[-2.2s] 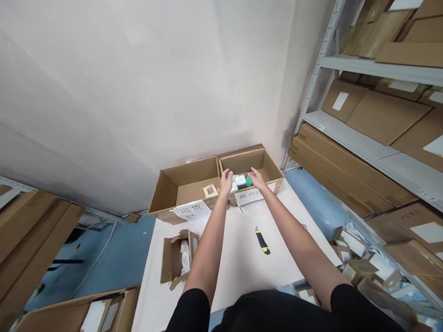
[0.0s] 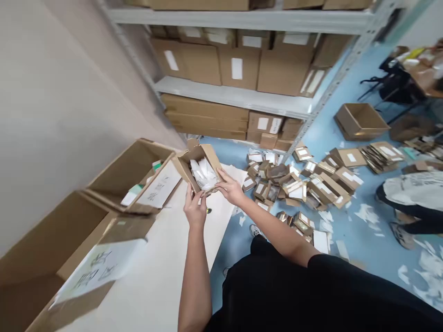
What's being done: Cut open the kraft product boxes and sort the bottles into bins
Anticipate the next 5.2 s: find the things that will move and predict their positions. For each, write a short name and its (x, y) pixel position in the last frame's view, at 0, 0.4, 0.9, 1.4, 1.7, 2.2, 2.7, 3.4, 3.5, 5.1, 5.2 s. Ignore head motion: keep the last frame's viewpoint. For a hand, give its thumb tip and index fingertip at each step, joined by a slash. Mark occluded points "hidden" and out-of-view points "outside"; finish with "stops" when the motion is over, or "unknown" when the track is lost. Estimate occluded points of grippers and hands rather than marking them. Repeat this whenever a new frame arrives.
open kraft box with white padding: (199, 171) (293, 140) hidden hidden hidden hidden hidden hidden hidden hidden hidden
left hand: (204, 194)/(204, 192) (286, 158)/(289, 157) (292, 155)/(296, 149) (249, 165)/(250, 157) (207, 204)/(202, 194) outside outside outside outside outside outside
right hand: (215, 189)/(213, 188) (298, 160)/(295, 159) (315, 159)/(315, 153) (257, 155)/(253, 149) (218, 187)/(209, 180) outside outside outside outside unknown

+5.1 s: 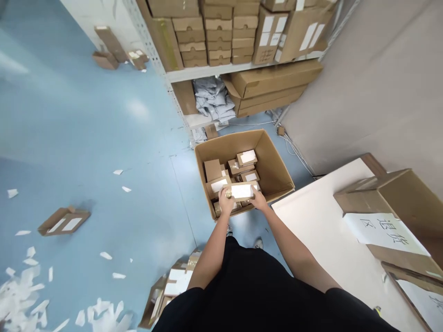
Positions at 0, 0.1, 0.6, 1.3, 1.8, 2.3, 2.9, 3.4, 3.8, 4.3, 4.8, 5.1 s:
small taped kraft box with white label: (241, 192) (248, 187) (335, 212) (353, 262) (361, 262) (363, 263) (355, 266) (353, 265) (356, 269) (359, 269) (359, 270) (359, 274)
black and yellow utility knife: (370, 314) (370, 314) (370, 314) (370, 314) (370, 314) (370, 314) (374, 306) (358, 297) (371, 265) (364, 272) (357, 291) (363, 303)
left hand: (231, 197)/(229, 188) (240, 193)/(239, 184) (326, 220)/(330, 207) (342, 267)/(343, 255) (353, 259)/(356, 248) (355, 258)/(364, 249) (351, 263)/(361, 253) (348, 264)/(356, 251) (353, 269)/(360, 255) (356, 272)/(365, 258) (354, 269)/(364, 257) (353, 273)/(362, 260)

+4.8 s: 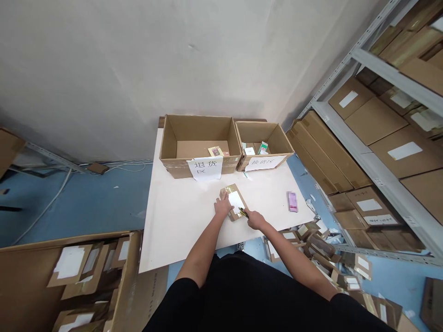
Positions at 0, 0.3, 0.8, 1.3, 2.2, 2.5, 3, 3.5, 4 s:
small taped kraft box with white label: (235, 202) (238, 203) (237, 204) (237, 203) (240, 200) (241, 201) (244, 204) stops
black and yellow utility knife: (246, 214) (252, 215) (239, 194) (239, 199) (277, 207) (273, 219) (263, 208) (267, 214) (264, 214)
left hand: (233, 206)/(229, 191) (235, 208)/(231, 193) (238, 208)/(233, 194) (238, 208)/(232, 194) (243, 213)/(244, 197) (251, 211)/(247, 195) (252, 211)/(247, 198) stops
right hand: (250, 221)/(243, 212) (258, 224)/(250, 216) (243, 199)/(240, 190) (241, 208)/(238, 196) (280, 204)/(277, 206) (274, 214)/(275, 215) (262, 200)/(264, 210) (265, 206)/(269, 216) (263, 209)/(268, 218)

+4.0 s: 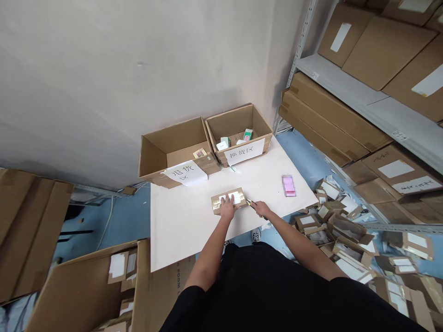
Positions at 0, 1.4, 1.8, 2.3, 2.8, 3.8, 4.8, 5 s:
small taped kraft box with white label: (228, 201) (229, 200) (229, 200) (229, 201) (230, 201) (206, 210) (198, 216) (198, 216)
black and yellow utility knife: (255, 207) (250, 188) (252, 194) (253, 199) (245, 191) (219, 207) (194, 205) (194, 207)
left hand: (238, 205)/(233, 195) (235, 211)/(228, 198) (233, 204)/(229, 196) (233, 204)/(229, 196) (227, 208)/(223, 201) (204, 224)/(200, 217) (200, 225)/(192, 208) (199, 225)/(192, 208)
right hand: (249, 202)/(255, 211) (241, 193)/(249, 190) (248, 188)/(250, 197) (249, 195)/(255, 203) (237, 196)/(244, 195) (212, 204)/(215, 205) (191, 206)/(195, 204) (191, 209)/(195, 207)

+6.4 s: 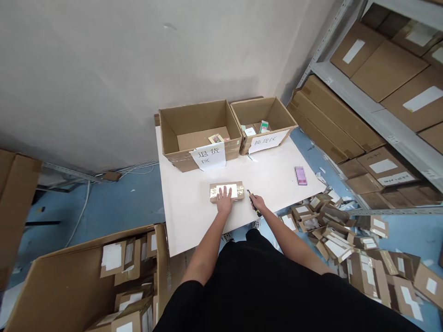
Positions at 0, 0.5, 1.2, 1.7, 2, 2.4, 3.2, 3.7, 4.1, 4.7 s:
small taped kraft box with white label: (227, 192) (227, 192) (227, 192) (226, 189) (227, 191) (224, 193) (220, 197) stops
black and yellow utility knife: (254, 203) (252, 198) (253, 198) (245, 192) (237, 176) (242, 200) (245, 196) (249, 197) (248, 200) (261, 183)
left hand: (232, 198)/(230, 188) (234, 198)/(231, 188) (234, 199)/(231, 189) (222, 194)/(217, 188) (223, 205)/(222, 195) (222, 200)/(224, 185) (227, 199)/(222, 189) (227, 199)/(223, 188) (227, 199)/(222, 189) (219, 195)/(213, 187)
right hand: (250, 193)/(251, 201) (246, 189)/(248, 198) (247, 194)/(252, 202) (235, 190)/(241, 191) (232, 179)/(237, 177) (233, 200)/(240, 198) (239, 189)/(242, 197) (241, 190)/(245, 198) (239, 194)/(244, 202) (265, 186)/(268, 179)

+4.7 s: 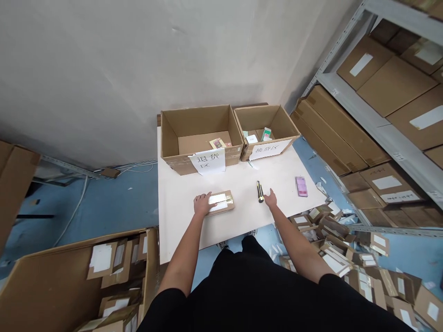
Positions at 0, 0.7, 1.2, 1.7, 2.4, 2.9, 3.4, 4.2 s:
small taped kraft box with white label: (219, 203) (228, 203) (228, 202) (229, 202) (231, 202) stops
left hand: (216, 202)/(210, 193) (220, 201)/(219, 209) (219, 207)/(219, 209) (218, 206)/(218, 204) (229, 210)/(227, 213) (228, 228)/(225, 222) stops
right hand: (264, 195)/(268, 188) (234, 206)/(232, 198) (230, 211)/(235, 194) (236, 208)/(236, 198) (237, 205)/(235, 194) (238, 196)/(235, 183) (231, 214)/(225, 208) (230, 201)/(231, 196)

